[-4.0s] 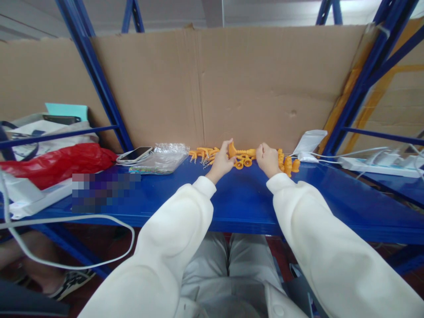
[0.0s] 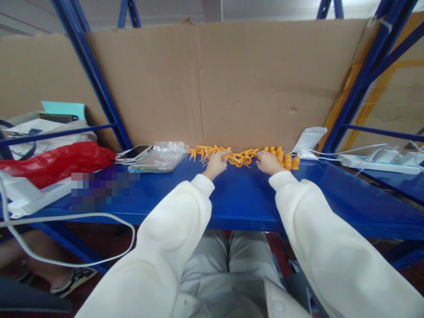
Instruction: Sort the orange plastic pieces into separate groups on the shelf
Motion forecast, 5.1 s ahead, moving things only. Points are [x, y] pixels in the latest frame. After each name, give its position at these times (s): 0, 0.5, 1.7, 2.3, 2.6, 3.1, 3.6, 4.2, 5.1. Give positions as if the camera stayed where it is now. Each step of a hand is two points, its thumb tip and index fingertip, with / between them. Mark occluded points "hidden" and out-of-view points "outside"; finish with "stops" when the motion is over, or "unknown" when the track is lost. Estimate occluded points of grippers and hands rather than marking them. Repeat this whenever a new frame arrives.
orange T-shaped plastic piece: [226, 157] [231, 158] [235, 160] [217, 136] [213, 143] stops
orange plastic nozzle cap: hidden hidden hidden hidden hidden hidden [241, 164] [245, 148] [243, 153]
left hand: [227, 159]/[231, 153] [230, 159]/[234, 148] [238, 167]/[239, 170] [214, 149]/[216, 150] [208, 155]/[210, 157] [213, 154]/[213, 151] [232, 168]/[236, 162] [234, 167]/[236, 154] [229, 163]/[230, 161]
right hand: [256, 160]/[251, 158] [231, 166]/[238, 170] [239, 159]/[241, 160] [242, 161]/[242, 160] [240, 163]/[242, 160] [239, 170]/[234, 164] [238, 169]/[234, 162] [241, 149]/[242, 147] [240, 148]/[244, 151]

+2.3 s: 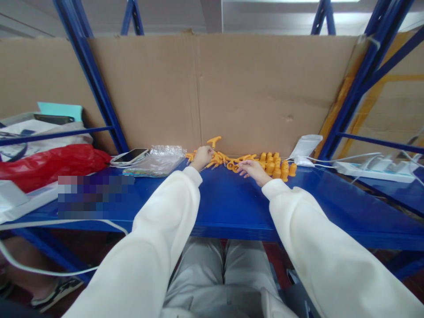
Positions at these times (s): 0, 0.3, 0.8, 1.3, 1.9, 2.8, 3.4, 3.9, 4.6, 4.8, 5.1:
orange T-shaped plastic piece: [214, 141] [210, 148] [209, 151] [209, 151] [209, 151] [209, 151] [209, 151] hidden hidden hidden hidden
orange T-shaped plastic piece: hidden hidden hidden [232, 168] [234, 161] [230, 163] [226, 163] [221, 157] [220, 154] stops
orange plastic nozzle cap: hidden hidden hidden [238, 169] [242, 154] [239, 159] [240, 161] [237, 159] [236, 157] stops
left hand: [212, 154]/[214, 156] [205, 160]/[207, 162] [210, 159]/[210, 156] [229, 173]/[233, 168] [231, 173]/[233, 160] [226, 169]/[227, 167] [225, 166]/[228, 159] [220, 160]/[223, 150] [218, 159]/[221, 146] stops
right hand: [239, 167]/[239, 166] [237, 169]/[239, 166] [236, 175]/[231, 170] [235, 175]/[231, 168] [238, 155]/[239, 153] [237, 154]/[240, 157] [241, 157]/[245, 154] [238, 154]/[243, 160] [236, 158]/[241, 155] stops

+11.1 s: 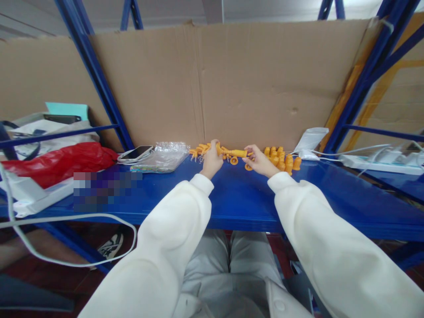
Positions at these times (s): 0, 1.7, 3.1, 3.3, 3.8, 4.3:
orange T-shaped plastic piece: [221, 150] [222, 153] [224, 154] [224, 155] [226, 155] [231, 158]
orange plastic nozzle cap: [240, 154] hidden [267, 152] stops
left hand: [220, 155]/[220, 142] [223, 158]/[221, 146] [225, 159]/[224, 147] [225, 159]/[224, 148] [226, 160]/[226, 148] [230, 162]/[232, 155]

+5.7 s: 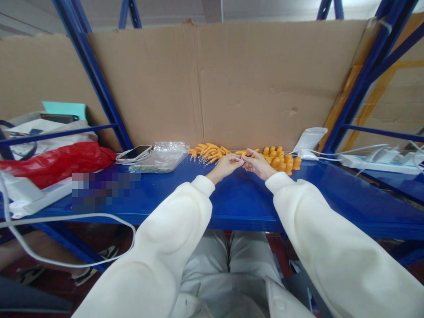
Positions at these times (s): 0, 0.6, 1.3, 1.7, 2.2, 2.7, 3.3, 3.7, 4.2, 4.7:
orange T-shaped plastic piece: [237, 156] [228, 144] [218, 145] [218, 145] [218, 145] [218, 145] [218, 145] [218, 145] hidden hidden
orange T-shaped plastic piece: hidden hidden hidden hidden [230, 156] [233, 150] [231, 147] [228, 155] [226, 152] [225, 149]
orange plastic nozzle cap: hidden [233, 160] [233, 160] [233, 160] [234, 160] [240, 149] [243, 153] [244, 154] [244, 151] [242, 150]
left hand: [243, 162]/[243, 163] [231, 151]/[231, 153] unknown
right hand: [241, 157]/[244, 147] [243, 172]/[239, 163] stops

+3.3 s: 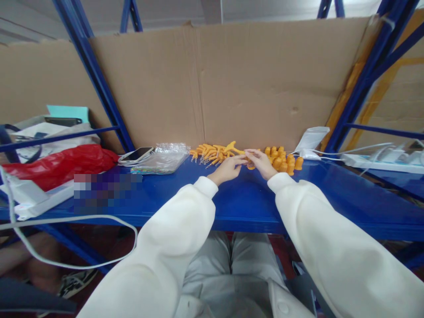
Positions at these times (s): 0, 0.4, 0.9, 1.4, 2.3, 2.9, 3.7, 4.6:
orange T-shaped plastic piece: [232, 148] [229, 155] [227, 152] [226, 150] [224, 149] [224, 149] [225, 152] [220, 154]
orange plastic nozzle cap: [244, 154] [245, 154] [245, 151] [243, 150] [243, 150] [243, 150] [244, 155] [256, 147]
left hand: [239, 163]/[252, 162] [228, 157]/[231, 149] [226, 155]/[228, 143] [224, 153]/[226, 140] [223, 153]/[224, 140] [222, 154]/[224, 140] [222, 157]/[224, 144] [220, 160]/[221, 149]
right hand: [242, 150]/[243, 151] [244, 151]/[246, 149] [245, 145]/[248, 149] [244, 147]/[248, 149] [245, 149]/[248, 147] [245, 150]/[245, 146] [248, 159]/[244, 153] [258, 152]/[253, 145]

